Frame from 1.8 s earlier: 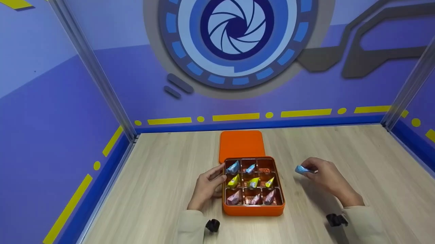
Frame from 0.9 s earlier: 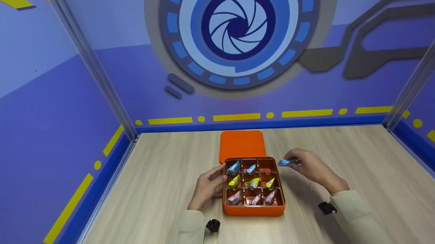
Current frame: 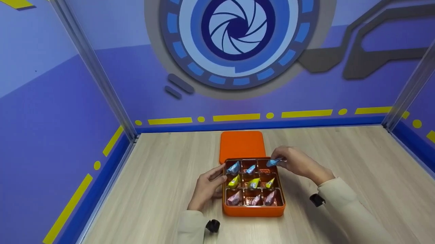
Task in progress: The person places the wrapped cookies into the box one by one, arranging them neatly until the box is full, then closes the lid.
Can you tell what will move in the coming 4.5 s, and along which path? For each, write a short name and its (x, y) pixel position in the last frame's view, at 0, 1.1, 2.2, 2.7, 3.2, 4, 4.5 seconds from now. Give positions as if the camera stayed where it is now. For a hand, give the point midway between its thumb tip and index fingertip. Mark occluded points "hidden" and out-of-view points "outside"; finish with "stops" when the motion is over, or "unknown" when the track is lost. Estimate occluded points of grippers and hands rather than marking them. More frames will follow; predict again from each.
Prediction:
blue wrapped cookie: (273, 163) (268, 167) (267, 170) stops
orange box lid: (243, 146) (243, 146) (243, 146) (243, 146) (242, 145) (240, 145) (237, 139)
left hand: (228, 172) (228, 172) (226, 161) (224, 149) (224, 148) (227, 150) (224, 144)
right hand: (276, 165) (270, 169) (266, 157) (262, 142) (259, 144) (255, 147) (254, 139)

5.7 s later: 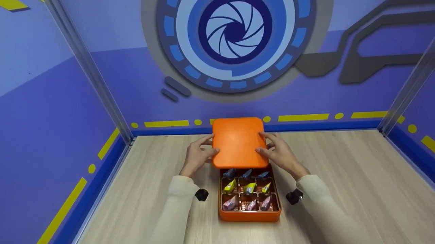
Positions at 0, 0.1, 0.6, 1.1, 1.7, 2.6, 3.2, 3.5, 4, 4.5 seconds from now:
orange box lid: (239, 142) (240, 145) (245, 159) (246, 171) (248, 180) (248, 184) stops
left hand: (220, 143) (220, 146) (222, 159) (224, 169) (225, 177) (227, 181) (227, 183) (228, 179) (228, 174) (228, 174)
right hand: (259, 143) (260, 145) (265, 157) (268, 168) (269, 178) (269, 181) (269, 183) (268, 180) (266, 174) unknown

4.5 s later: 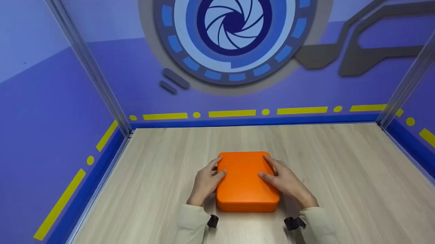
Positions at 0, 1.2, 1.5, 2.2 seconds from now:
left hand: (226, 165) (227, 183) stops

